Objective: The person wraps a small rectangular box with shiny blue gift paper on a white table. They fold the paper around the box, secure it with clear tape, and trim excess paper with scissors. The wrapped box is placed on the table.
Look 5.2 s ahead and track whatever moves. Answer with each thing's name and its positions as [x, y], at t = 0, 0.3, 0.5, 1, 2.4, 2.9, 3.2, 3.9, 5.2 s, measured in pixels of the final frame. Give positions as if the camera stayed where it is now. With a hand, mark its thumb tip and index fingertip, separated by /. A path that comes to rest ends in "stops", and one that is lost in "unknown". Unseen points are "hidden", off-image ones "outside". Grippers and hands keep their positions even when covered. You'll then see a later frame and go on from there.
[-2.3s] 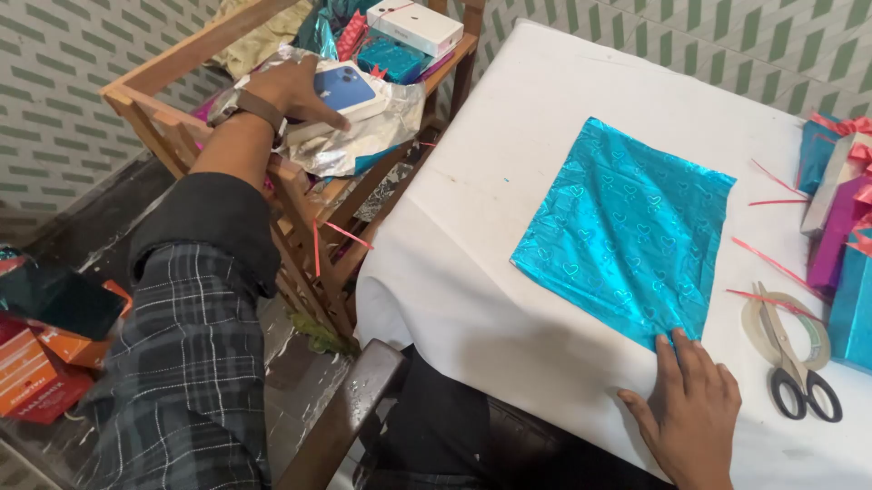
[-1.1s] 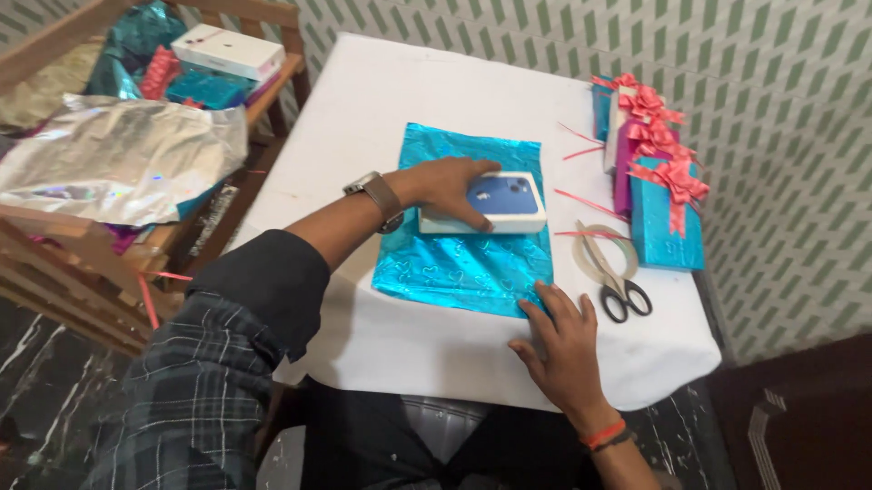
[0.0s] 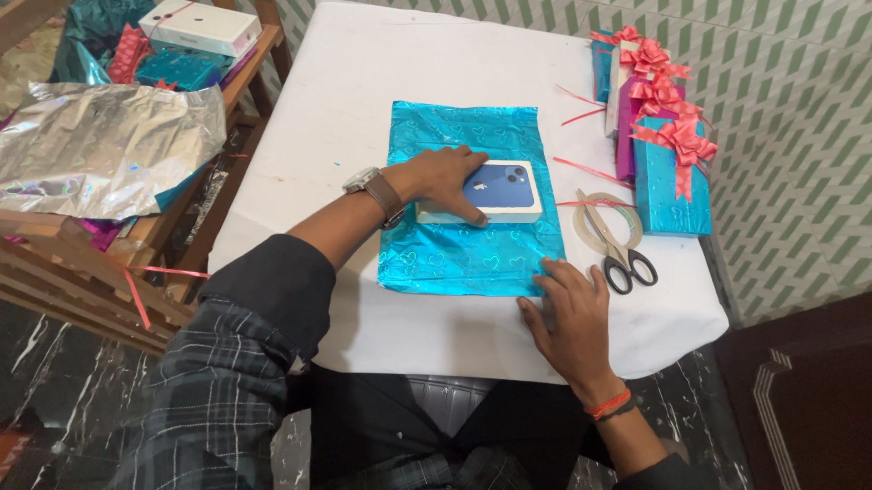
shiny blue wrapping paper sheet: [467, 231] [467, 231] [467, 231] [470, 244] [475, 246] [475, 247] [474, 248] [473, 249] [483, 159]
left hand: [478, 227]/[481, 158] [476, 232]/[483, 162] [478, 235]/[484, 164] [479, 241]/[486, 170] [490, 246]/[489, 173] [493, 244]/[490, 172] [490, 246]/[488, 173] [495, 228]/[488, 175] [475, 181]/[484, 168]
right hand: [520, 302]/[535, 279] [509, 308]/[518, 277] [503, 308]/[509, 279] [510, 308]/[502, 287] [491, 298]/[484, 277] [492, 304]/[482, 288] [487, 305]/[480, 287] [487, 304]/[480, 289] [488, 197]/[496, 190]

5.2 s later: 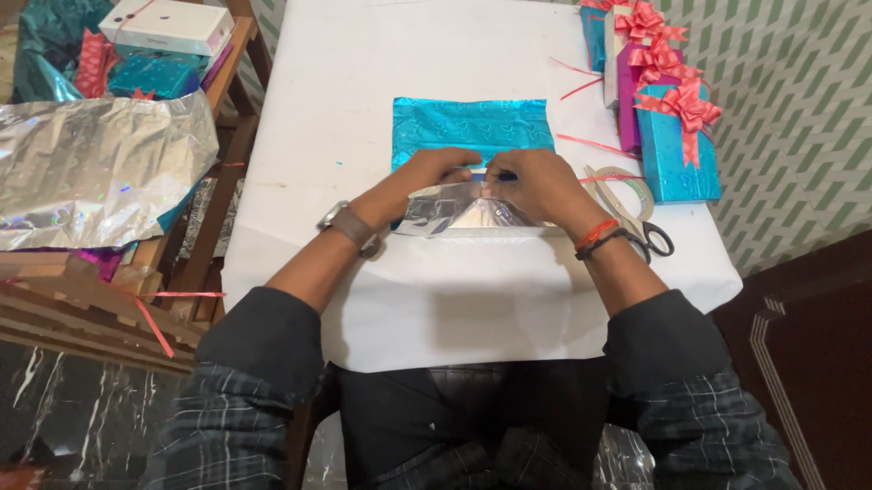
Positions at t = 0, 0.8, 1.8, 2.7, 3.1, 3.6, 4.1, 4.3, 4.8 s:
white phone box with blue phone picture: [477, 180] [520, 198] stops
shiny blue wrapping paper sheet: [474, 152] [461, 162] [465, 166] [473, 152] [467, 156] [471, 171] stops
left hand: [471, 177]/[477, 163] [391, 225]/[355, 169] [501, 264]/[470, 216] [514, 183]/[484, 174] [513, 183]/[485, 173] [463, 170]/[448, 170] [423, 195]/[410, 176] [415, 193]/[408, 173] [415, 191]/[412, 173]
right hand: [486, 194]/[494, 185] [475, 195]/[482, 186] [487, 164]/[489, 145] [502, 251]/[516, 207] [499, 254]/[534, 194] [490, 266]/[512, 214] [489, 266]/[514, 209] [491, 267]/[529, 200] [495, 261]/[525, 209]

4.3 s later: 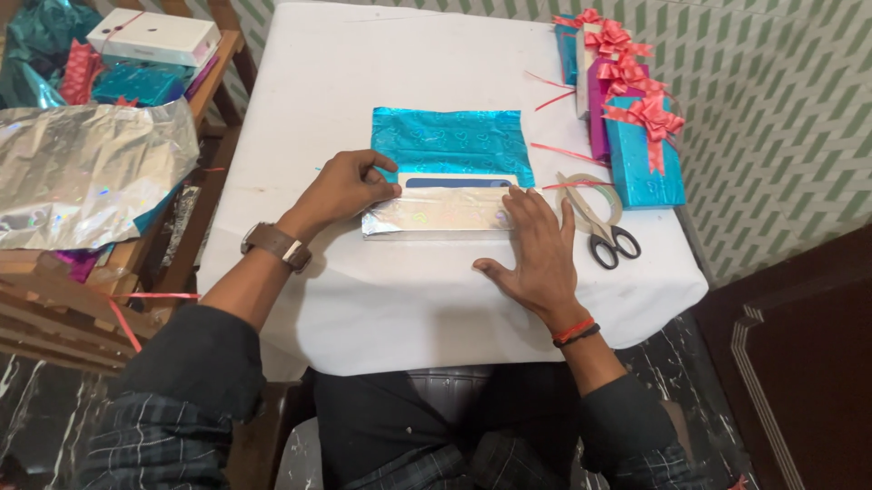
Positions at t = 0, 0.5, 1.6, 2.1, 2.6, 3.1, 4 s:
white phone box with blue phone picture: [458, 184] [458, 184] [455, 211] [459, 208] [455, 211] [461, 210] [465, 208]
shiny blue wrapping paper sheet: [450, 169] [451, 168] [458, 247] [451, 251] [451, 251] [448, 251] [457, 250]
left hand: [397, 192]/[392, 173] [397, 190]/[395, 173] [455, 237]/[452, 170] [459, 248]/[462, 174] [458, 250]/[467, 177] [463, 249]/[469, 175] [470, 246]/[469, 179]
right hand: [469, 265]/[507, 200] [473, 259]/[504, 209] [484, 305]/[489, 268] [501, 301]/[488, 272] [497, 305]/[487, 274] [487, 308]/[482, 269] [460, 295]/[453, 282]

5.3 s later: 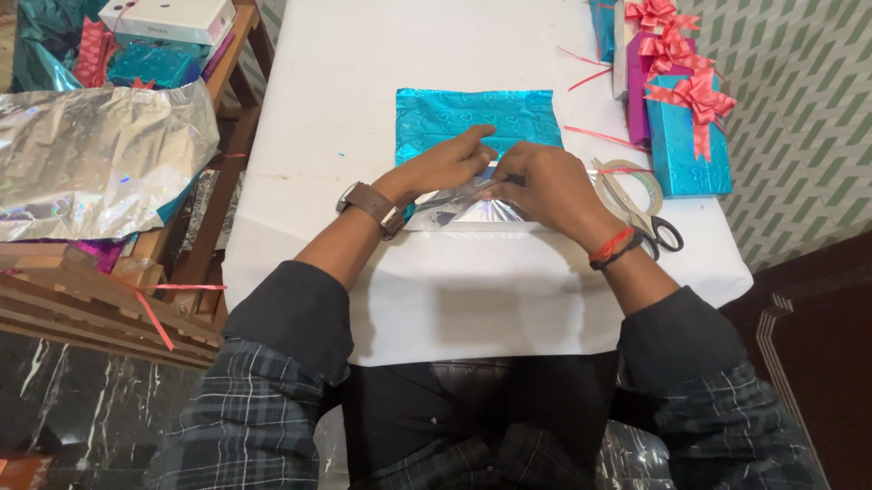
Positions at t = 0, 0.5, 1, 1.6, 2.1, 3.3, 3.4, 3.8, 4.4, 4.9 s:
white phone box with blue phone picture: [488, 174] [454, 166] stops
left hand: [486, 159]/[495, 128] [426, 98]/[459, 122] [412, 224]/[398, 161] [472, 245]/[472, 214] [504, 240]/[481, 219] [489, 176]/[483, 169] [490, 175]/[485, 168] [490, 173]/[485, 167] [424, 185]/[419, 159] [392, 166]/[394, 147]
right hand: [488, 199]/[501, 189] [484, 198]/[503, 184] [483, 197]/[502, 185] [485, 198]/[509, 183] [489, 191]/[500, 181] [526, 169]/[518, 151] [522, 181]/[522, 166] [479, 231]/[509, 184] [485, 228]/[509, 184] [485, 226]/[507, 185]

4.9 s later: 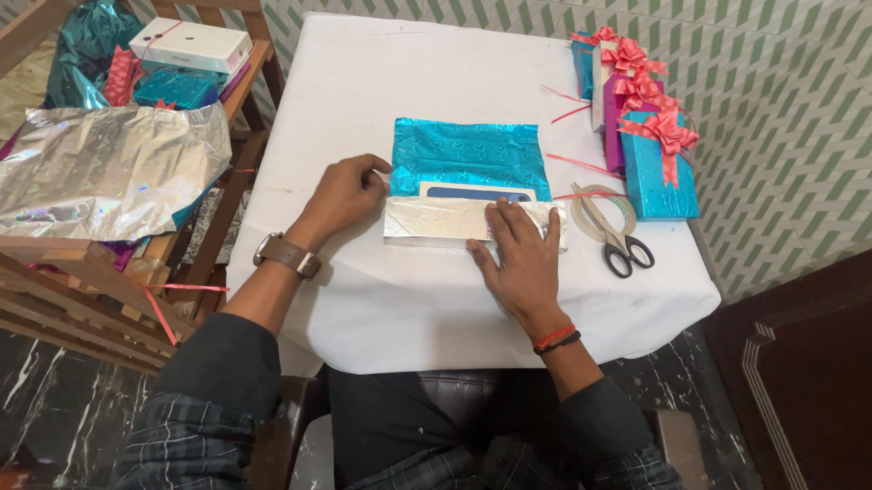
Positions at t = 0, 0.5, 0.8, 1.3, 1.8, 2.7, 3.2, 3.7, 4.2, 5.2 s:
shiny blue wrapping paper sheet: [470, 176] [456, 172] stops
black-handled scissors: [613, 237] [613, 237] [613, 237] [607, 226] [614, 245] [620, 243] [601, 231] [580, 226] [586, 244] [645, 246]
roll of clear tape: [602, 212] [602, 212] [602, 212] [602, 212] [603, 209] [586, 195] [575, 194] [553, 193] [555, 210] [552, 219]
left hand: [385, 188]/[387, 172] [517, 173]/[509, 157] [508, 161]/[504, 151] [510, 162]/[509, 160] [511, 161]/[509, 161] [512, 163]/[510, 160] [512, 169]/[516, 158] [517, 173]/[521, 169] [512, 170]/[513, 172] [514, 172]/[512, 173]
right hand: [470, 245]/[490, 207] [469, 244]/[487, 218] [473, 244]/[493, 210] [597, 228]/[607, 217] [591, 247]/[608, 226] [594, 239]/[592, 221] [580, 226]/[587, 214] [561, 223]/[564, 212] [566, 248]/[569, 236] [644, 224]/[626, 217]

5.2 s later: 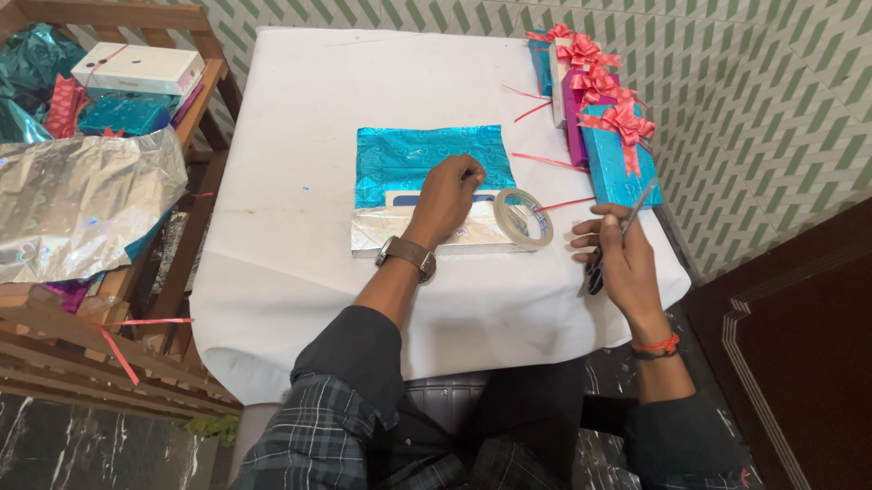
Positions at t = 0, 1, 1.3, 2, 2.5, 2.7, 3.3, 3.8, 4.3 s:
black-handled scissors: [613, 240] [575, 218] [537, 207] [522, 208] [557, 236] [563, 234] [647, 294] [601, 227] [594, 239]
roll of clear tape: [522, 219] [522, 219] [513, 216] [511, 215] [518, 219] [529, 224] [597, 254] [573, 221] [565, 225]
left hand: [480, 175]/[479, 176] [481, 176]/[481, 178] [478, 176]/[479, 177] [476, 172]/[477, 174] [481, 160]/[475, 176] [483, 160]/[476, 177] [485, 161]/[479, 178] [491, 162]/[479, 184] [498, 168]/[480, 185]
right hand: [611, 217]/[594, 211] [610, 226]/[569, 193] [574, 172]/[517, 182] [543, 181]/[507, 184] [525, 258]/[530, 233] [529, 259]/[538, 242] [611, 303]/[615, 275] [591, 255]/[582, 241] [568, 264]/[591, 196]

